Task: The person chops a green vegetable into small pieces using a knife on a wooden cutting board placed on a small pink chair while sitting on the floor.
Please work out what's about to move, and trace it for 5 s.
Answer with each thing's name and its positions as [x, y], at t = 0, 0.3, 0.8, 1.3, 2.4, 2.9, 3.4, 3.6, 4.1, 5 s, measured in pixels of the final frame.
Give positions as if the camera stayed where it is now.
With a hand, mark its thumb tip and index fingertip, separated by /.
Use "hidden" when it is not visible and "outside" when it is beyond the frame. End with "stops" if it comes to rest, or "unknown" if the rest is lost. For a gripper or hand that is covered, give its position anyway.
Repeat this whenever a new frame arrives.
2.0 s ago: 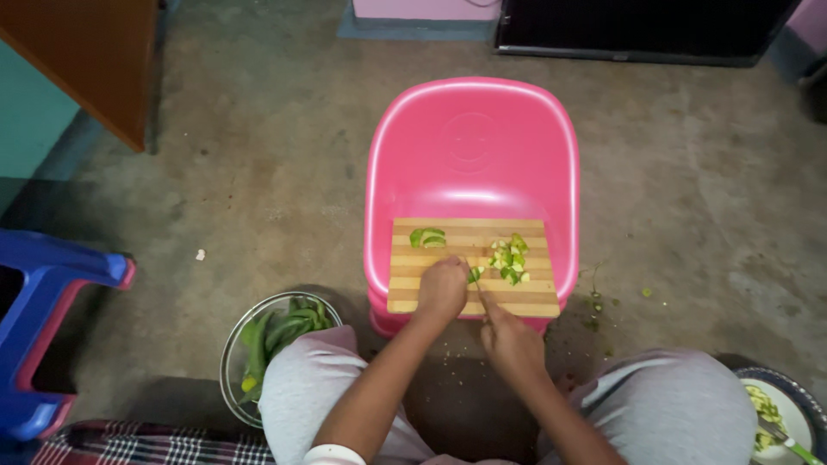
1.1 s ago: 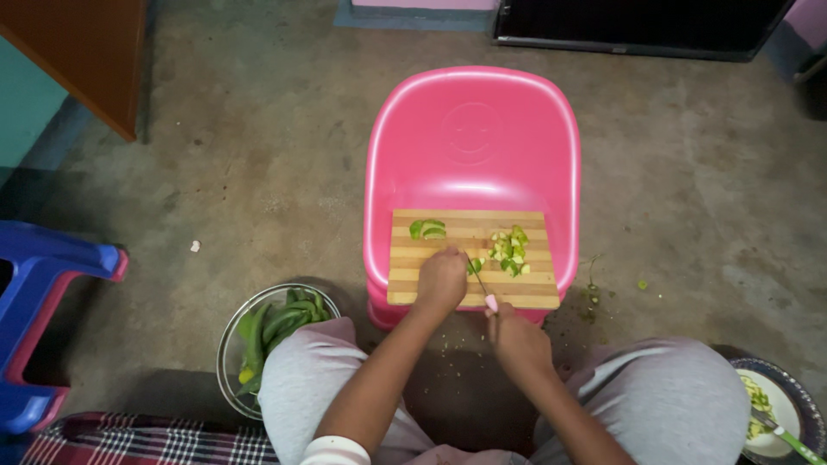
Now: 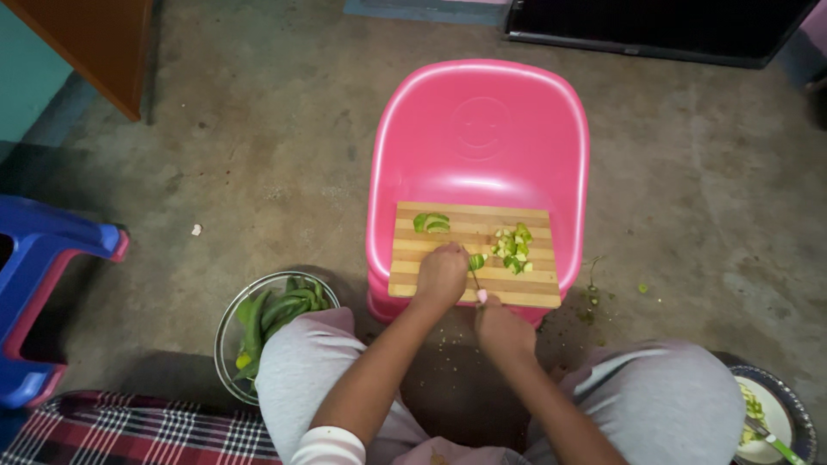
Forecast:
pink-handled knife: [479, 289] [492, 309] [476, 289] [488, 303] [505, 299] [503, 312] [499, 315] [499, 313] [491, 305] [494, 312]
bunch of green vegetable strips: [435, 226] [435, 226] [435, 226] [435, 226] [438, 236] [461, 267] [473, 279] stops
left hand: [457, 266]/[461, 263] [457, 264]/[460, 265] [454, 263]/[455, 265] [456, 263]/[457, 265] [436, 242]/[435, 237] [454, 269]/[458, 262] [468, 281]/[472, 274] stops
right hand: [482, 300]/[490, 306] [495, 329]/[506, 335] [481, 307]/[489, 310] [494, 323]/[506, 331] [515, 321]/[521, 318] [505, 339]/[514, 338] [502, 328]/[511, 336] [502, 328]/[512, 337] [494, 316]/[502, 327] [494, 327]/[503, 337]

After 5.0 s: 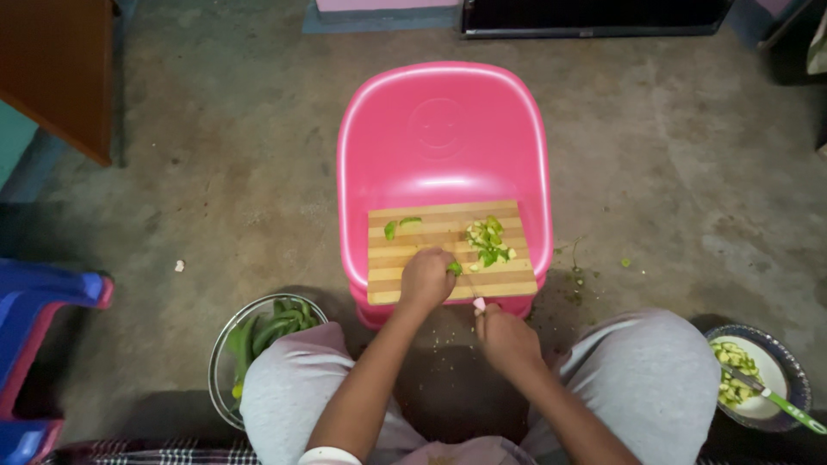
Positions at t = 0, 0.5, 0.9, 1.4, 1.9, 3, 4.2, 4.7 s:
right hand: [479, 313]/[489, 321] [486, 326]/[496, 333] [470, 303]/[480, 311] [489, 323]/[501, 330] [471, 300]/[482, 306] [487, 320]/[497, 326] [474, 306]/[488, 313] [471, 298]/[482, 303]

